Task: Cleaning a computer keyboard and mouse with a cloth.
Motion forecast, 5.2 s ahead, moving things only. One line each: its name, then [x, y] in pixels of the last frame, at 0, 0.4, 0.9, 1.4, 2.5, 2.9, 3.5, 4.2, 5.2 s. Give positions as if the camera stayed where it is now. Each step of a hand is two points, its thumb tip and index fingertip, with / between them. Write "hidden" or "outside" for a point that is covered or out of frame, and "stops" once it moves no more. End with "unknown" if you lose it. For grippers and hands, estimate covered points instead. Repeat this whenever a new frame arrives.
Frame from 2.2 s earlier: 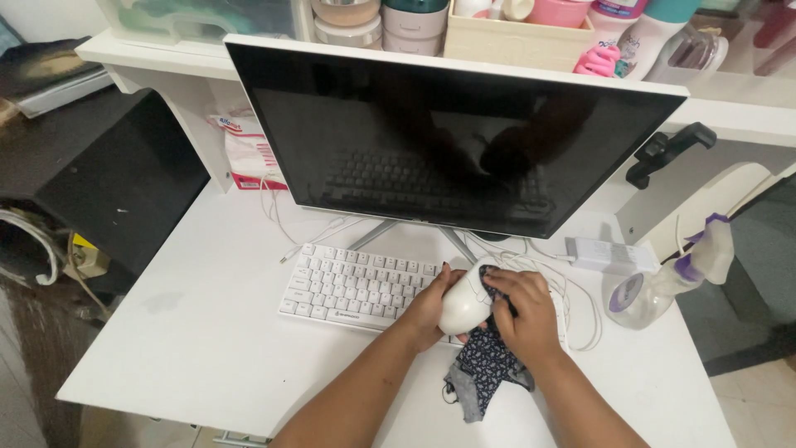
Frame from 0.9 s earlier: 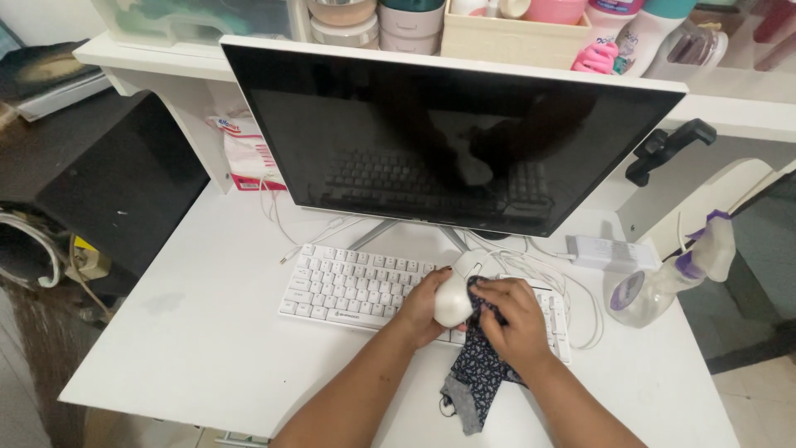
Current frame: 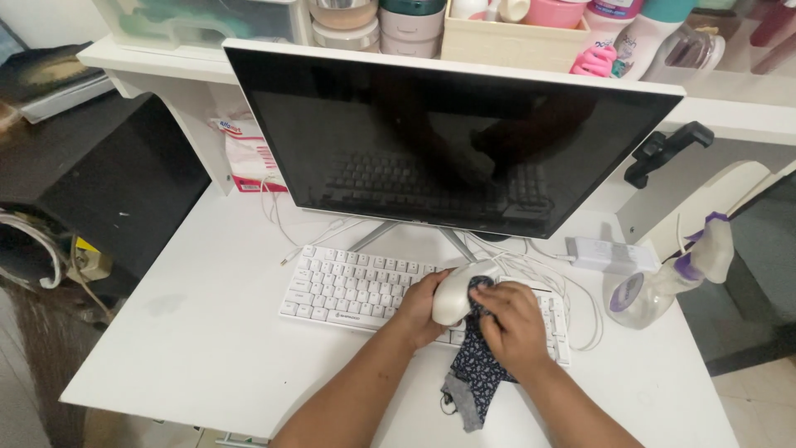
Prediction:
white computer mouse: [459, 292] [459, 292] [460, 296] [461, 300] [471, 302] [473, 306] [474, 315] [472, 298] [469, 298]
left hand: [444, 271]/[466, 274] [444, 272]/[466, 276] [446, 275]/[472, 274] [447, 277]/[472, 265] [459, 286]/[478, 266] [466, 295]/[479, 270] [471, 304]/[471, 260] [459, 290]/[468, 271] [449, 280]/[468, 270]
right hand: [485, 309]/[477, 290] [501, 298]/[494, 276] [497, 306]/[484, 285] [493, 312]/[476, 292] [518, 297]/[507, 283] [506, 299]/[497, 284] [496, 300]/[486, 281] [492, 308]/[488, 294] [485, 313]/[482, 302]

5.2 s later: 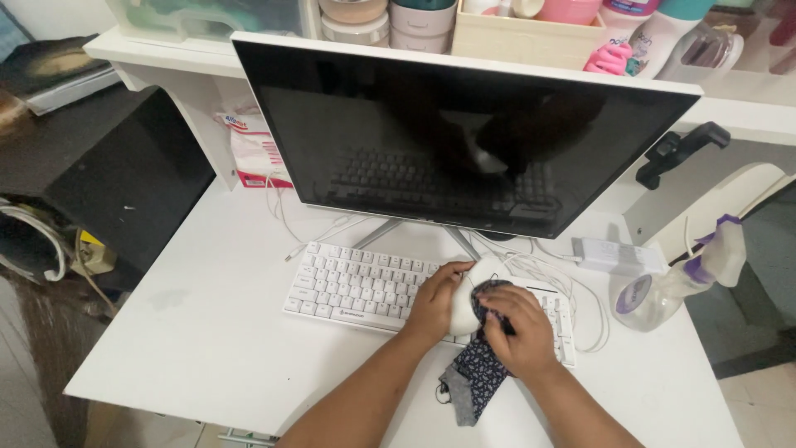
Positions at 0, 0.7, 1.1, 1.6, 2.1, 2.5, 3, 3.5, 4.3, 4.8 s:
left hand: [453, 278]/[472, 268] [467, 285]/[479, 272] [467, 281]/[474, 267] [450, 266]/[466, 262] [449, 263]/[474, 259] [454, 268]/[474, 278] [447, 271]/[468, 265] [465, 274]/[479, 267] [462, 274]/[490, 278] [470, 281]/[481, 280]
right hand: [490, 311]/[487, 301] [494, 305]/[482, 292] [509, 292]/[505, 274] [474, 320]/[473, 309] [497, 304]/[496, 274] [494, 304]/[489, 281] [479, 313]/[467, 305] [502, 301]/[490, 286] [498, 304]/[492, 285] [507, 292]/[509, 274]

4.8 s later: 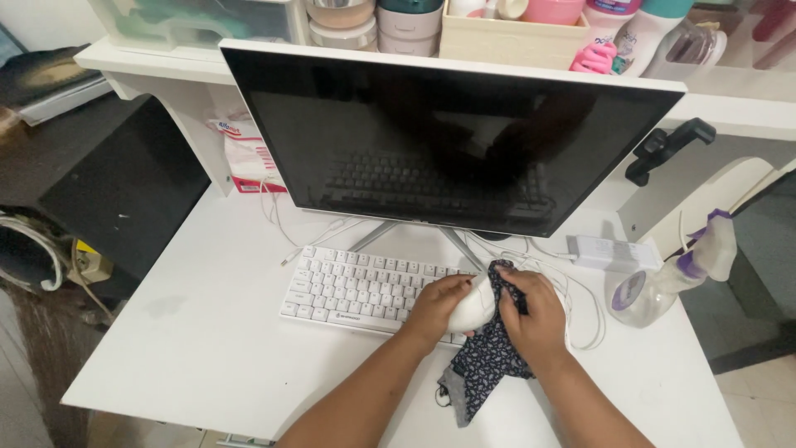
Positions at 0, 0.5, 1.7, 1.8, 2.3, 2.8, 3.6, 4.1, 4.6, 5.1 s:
white computer mouse: [474, 305] [463, 293] [467, 280] [464, 282] [470, 283] [468, 302] [467, 290] [469, 292] [471, 301] [462, 298]
dark floral cloth: [488, 350] [483, 349] [471, 361] [473, 359] [471, 361] [472, 362] [478, 360] [486, 351] [486, 352] [479, 355]
left hand: [467, 282]/[479, 282] [443, 268]/[471, 273] [437, 265]/[463, 271] [443, 269]/[466, 271] [446, 270]/[470, 257] [451, 270]/[480, 261] [465, 286]/[468, 266] [457, 283]/[472, 268] [463, 289]/[475, 274] [450, 272]/[458, 271]
right hand: [504, 292]/[505, 275] [500, 296]/[500, 279] [464, 329]/[451, 320] [469, 321]/[456, 309] [461, 328]/[451, 315] [478, 314]/[471, 304] [490, 308]/[480, 295] [511, 290]/[503, 277] [512, 294]/[504, 280] [493, 301]/[481, 288]

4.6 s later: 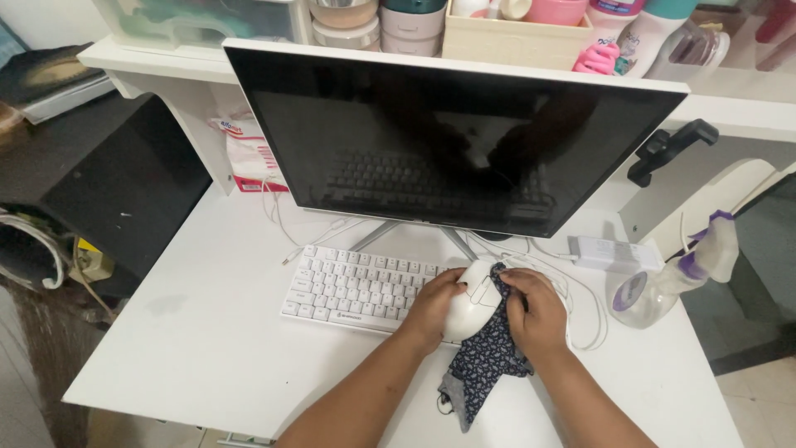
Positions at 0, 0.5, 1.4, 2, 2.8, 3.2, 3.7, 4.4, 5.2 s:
dark floral cloth: [488, 351] [480, 354] [474, 361] [476, 363] [473, 368] [475, 367] [481, 363] [472, 375] [482, 360]
left hand: [464, 288]/[476, 273] [451, 271]/[460, 270] [470, 280]/[472, 270] [451, 272]/[473, 279] [445, 269]/[469, 276] [454, 275]/[476, 283] [456, 277]/[476, 284] [441, 268]/[472, 274] [451, 278]/[475, 277]
right hand: [514, 293]/[506, 280] [495, 300]/[483, 287] [483, 312]/[478, 293] [484, 310]/[473, 288] [468, 324]/[458, 302] [479, 314]/[471, 290] [491, 302]/[481, 281] [468, 332]/[459, 319] [497, 304]/[484, 284]

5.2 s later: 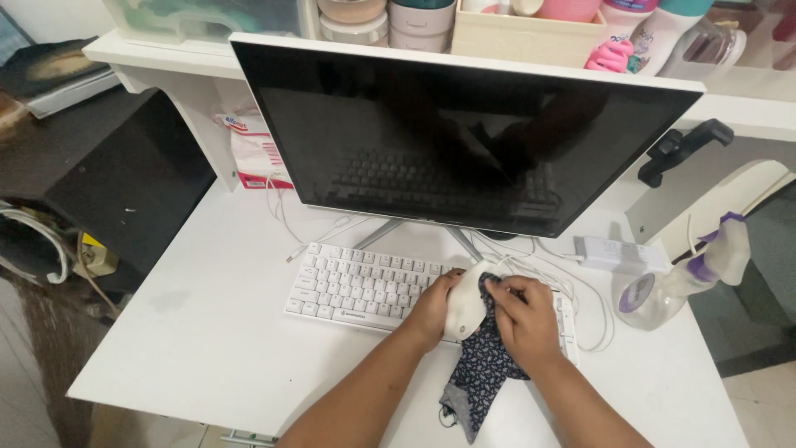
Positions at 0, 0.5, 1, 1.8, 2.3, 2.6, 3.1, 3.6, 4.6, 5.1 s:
left hand: [454, 277]/[477, 277] [469, 290]/[477, 277] [481, 296]/[476, 267] [451, 266]/[466, 264] [458, 280]/[468, 263] [466, 285]/[470, 264] [466, 287]/[465, 252] [475, 296]/[465, 246] [459, 286]/[458, 245] [472, 292]/[467, 249]
right hand: [499, 304]/[487, 284] [504, 305]/[491, 287] [503, 302]/[506, 276] [483, 326]/[467, 302] [519, 296]/[513, 276] [521, 300]/[517, 281] [497, 304]/[485, 281] [489, 307]/[473, 284] [498, 310]/[487, 294] [503, 300]/[490, 274]

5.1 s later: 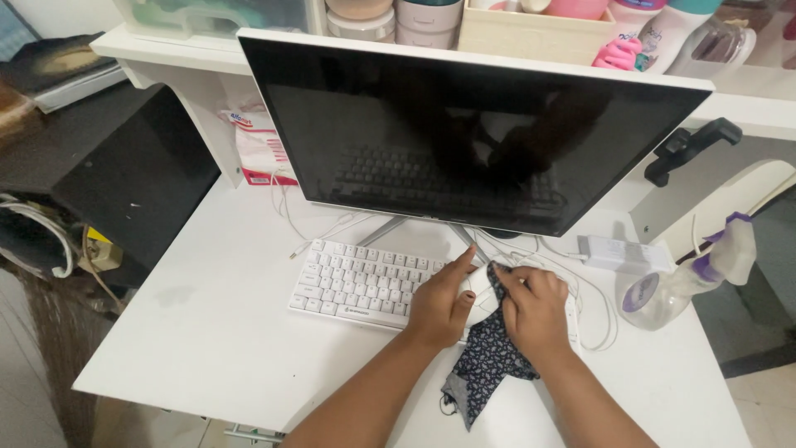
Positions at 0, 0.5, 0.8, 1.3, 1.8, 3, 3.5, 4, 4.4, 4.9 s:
dark floral cloth: [490, 352] [490, 349] [491, 350] [481, 355] [480, 355] [479, 363] [480, 366] [484, 361] stops
left hand: [476, 289]/[470, 247] [483, 294]/[475, 248] [456, 276]/[467, 249] [435, 258]/[462, 250] [428, 252]/[476, 262] [436, 255]/[477, 267] [465, 276]/[474, 259] [456, 262]/[483, 266] [461, 269]/[488, 276] [462, 267]/[490, 278]
right hand: [506, 298]/[493, 272] [516, 293]/[502, 268] [512, 302]/[505, 278] [495, 314]/[483, 291] [497, 309]/[485, 286] [485, 312]/[482, 298] [487, 316]/[478, 299] [500, 303]/[489, 280] [503, 297]/[491, 274] [509, 293]/[498, 269]

